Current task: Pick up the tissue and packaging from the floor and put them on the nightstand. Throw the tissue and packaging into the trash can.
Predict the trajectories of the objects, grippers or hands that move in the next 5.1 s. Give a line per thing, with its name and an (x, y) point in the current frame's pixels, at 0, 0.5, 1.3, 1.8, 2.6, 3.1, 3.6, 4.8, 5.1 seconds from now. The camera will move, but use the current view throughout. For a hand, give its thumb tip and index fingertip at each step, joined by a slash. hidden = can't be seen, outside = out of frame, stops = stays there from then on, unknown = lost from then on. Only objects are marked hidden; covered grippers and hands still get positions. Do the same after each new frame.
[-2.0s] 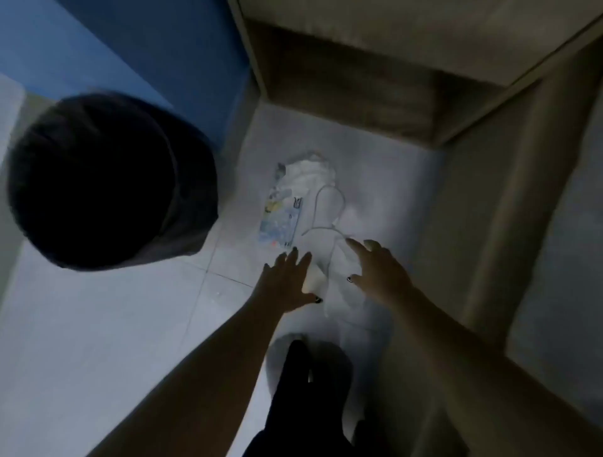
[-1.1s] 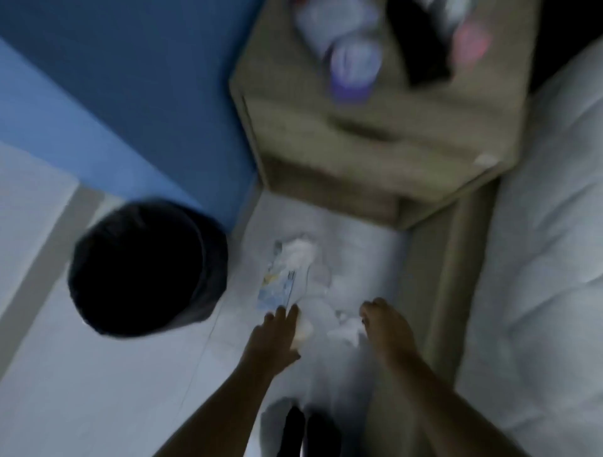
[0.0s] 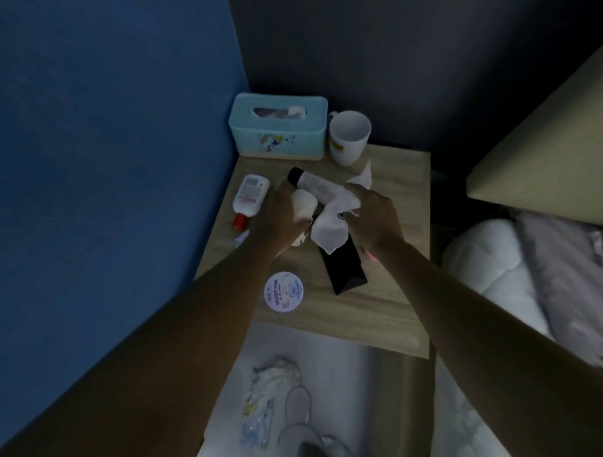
white paper cup: (301, 209) (284, 218) stops
white tissue: (335, 217) (344, 207) stops
crumpled white tissue: (277, 377) (277, 377) (277, 377) (279, 377) (252, 337) (221, 17) (285, 142) (308, 173) (308, 173)
printed plastic packaging: (257, 415) (257, 415) (257, 415) (259, 424) outside (211, 185) (306, 207) (325, 219) (325, 219)
white charging cable: (300, 419) (300, 419) (300, 419) (293, 416) outside hidden (374, 131) (388, 196) (390, 208)
left hand: (310, 220)/(290, 184) (255, 282)/(230, 246) (269, 393)/(243, 375) (271, 385)/(251, 378) (229, 362)/(217, 350) (192, 21)/(157, 51) (279, 155)/(256, 164) (213, 200)/(223, 195) (216, 208)/(224, 215)
right hand: (345, 211)/(347, 184) (341, 264)/(348, 219) (277, 428)/(308, 386) (289, 410)/(298, 398) (366, 393)/(383, 383) unknown

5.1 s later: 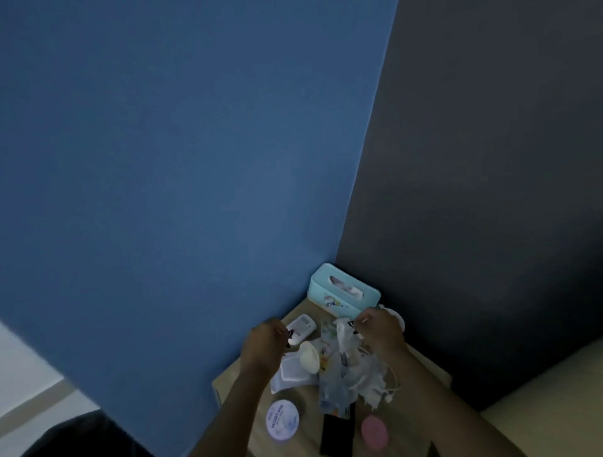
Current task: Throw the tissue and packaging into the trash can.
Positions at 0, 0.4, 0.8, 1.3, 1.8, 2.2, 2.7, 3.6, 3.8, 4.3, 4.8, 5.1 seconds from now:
white paper cup: (311, 356) (311, 356) (311, 356) (313, 361) (314, 348) (318, 350) (321, 350) (256, 349) (185, 425) outside outside outside
white tissue: (368, 379) (368, 379) (368, 379) (368, 379) (352, 346) (350, 348) (354, 353) (321, 367) (284, 418) outside outside outside
crumpled white tissue: (346, 337) (346, 337) (346, 337) (348, 337) (347, 323) (357, 330) (360, 333) (302, 341) (253, 390) outside (63, 454) outside
left hand: (281, 333)/(283, 339) (303, 430)/(305, 435) (305, 437)/(305, 444) (318, 383)/(308, 362) (325, 372)/(315, 340) (330, 369)/(316, 344) (335, 367)/(321, 346) (268, 387)/(263, 353) outside/(188, 432) outside outside outside
right hand: (357, 321)/(356, 324) (368, 376)/(369, 381) (378, 387)/(377, 391) (369, 377)/(360, 357) (354, 367)/(350, 342) (356, 362)/(355, 353) (358, 374)/(359, 363) (319, 352)/(330, 352) (269, 409)/(278, 401) outside outside outside

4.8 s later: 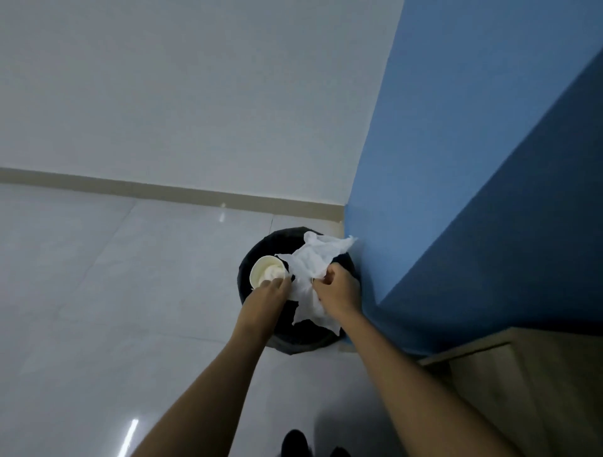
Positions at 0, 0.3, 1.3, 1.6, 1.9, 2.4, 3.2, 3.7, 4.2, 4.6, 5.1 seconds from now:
white paper cup: (269, 273) (269, 288) hidden hidden hidden hidden hidden hidden hidden hidden hidden
white tissue: (312, 300) (303, 312) (303, 311) (303, 311) (303, 311) (303, 311) (303, 311) (303, 311) (303, 311) (303, 311) hidden
crumpled white tissue: (316, 253) (304, 274) (319, 307) (319, 307) (319, 307) (319, 307) (319, 307) hidden hidden hidden hidden
printed plastic packaging: outside outside outside outside outside outside (406, 362) (284, 255) (292, 308) stops
left hand: (284, 304)/(289, 274) (281, 309)/(284, 288) (549, 375)/(539, 337) (599, 398)/(578, 345) (576, 389)/(559, 341) (579, 390)/(557, 342) (298, 313)/(297, 293) (257, 278)/(250, 263) (257, 290)/(245, 267) (263, 294)/(248, 272) (300, 347)/(277, 302)
right hand: (316, 280)/(325, 285) (305, 296)/(311, 295) outside outside outside outside (459, 427)/(433, 380) (300, 269)/(295, 259) (309, 303)/(301, 282) (309, 312)/(303, 296) (413, 402)/(410, 369)

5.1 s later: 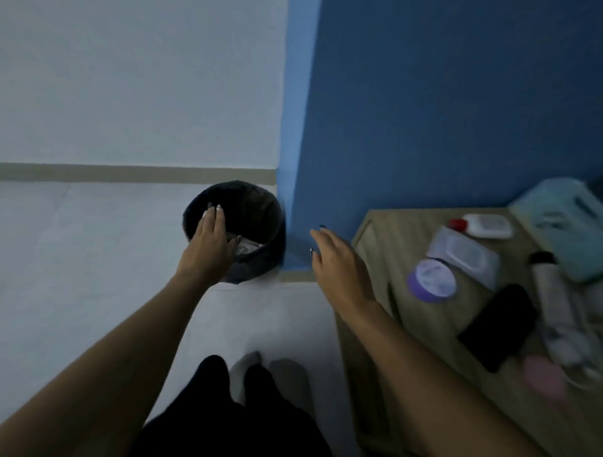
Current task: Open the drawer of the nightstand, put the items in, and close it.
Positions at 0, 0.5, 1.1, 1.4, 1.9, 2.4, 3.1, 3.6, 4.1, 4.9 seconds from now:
wooden nightstand drawer: (386, 316) (386, 316) (386, 316) (391, 342) (389, 344) (364, 345) (360, 345) (365, 349) stops
round purple jar: (432, 281) (432, 281) (432, 281) (432, 281) (432, 281) (432, 281) (432, 281) (432, 281) (443, 283) (363, 265)
left hand: (237, 235)/(216, 206) (382, 310)/(359, 265) (413, 324)/(390, 283) (412, 326)/(389, 282) (403, 326)/(392, 275) (341, 332)/(334, 275) (328, 333)/(314, 277) (334, 299)/(312, 259) (327, 243)/(309, 218) (317, 247)/(300, 229)
right hand: (318, 257)/(314, 236) (492, 401)/(506, 373) (483, 391)/(524, 382) (488, 392)/(527, 383) (487, 393)/(528, 385) (487, 393)/(526, 385) (486, 395)/(524, 384) (499, 389)/(540, 365) (422, 285)/(449, 260) (350, 271)/(371, 243)

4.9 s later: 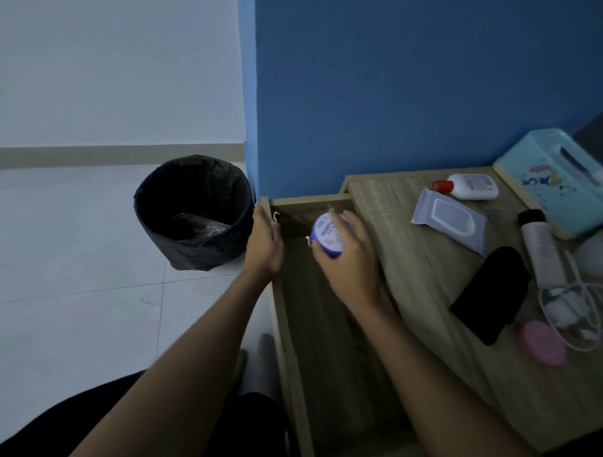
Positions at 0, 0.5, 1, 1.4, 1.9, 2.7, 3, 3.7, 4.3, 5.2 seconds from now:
round purple jar: (328, 235) (306, 245) (288, 252) stops
lavender wet wipes pack: (451, 220) (451, 220) (451, 220) (451, 220) (437, 213) (434, 215) (345, 231) (299, 292) (295, 290) (296, 302)
black pouch: (491, 293) (491, 293) (491, 293) (491, 293) (491, 293) (491, 293) (491, 293) (491, 293) (491, 293) (497, 279)

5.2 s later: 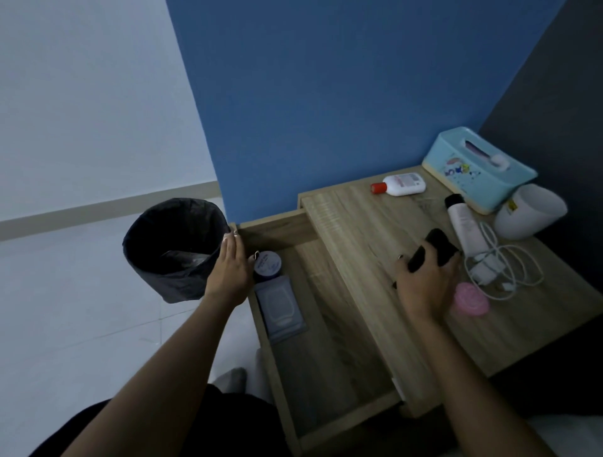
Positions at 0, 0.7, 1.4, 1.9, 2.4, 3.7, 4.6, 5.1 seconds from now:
black pouch: (431, 254) (299, 236) (289, 267) (293, 272) stops
round pink container: (471, 299) (471, 299) (471, 299) (471, 299) (471, 299) (312, 292) (304, 318) (299, 326)
left hand: (252, 253)/(234, 231) (245, 255)/(231, 232) (242, 255)/(227, 233) (243, 261)/(229, 239) (251, 278)/(247, 249) (247, 280)/(238, 247) (249, 280)/(238, 248) (244, 282)/(236, 249)
right hand: (403, 258)/(426, 242) (296, 257)/(306, 218) (287, 282)/(290, 257) (270, 272)/(279, 243) (414, 270)/(416, 256) (302, 298)/(317, 265) (306, 324)/(305, 319) (300, 276)/(306, 256)

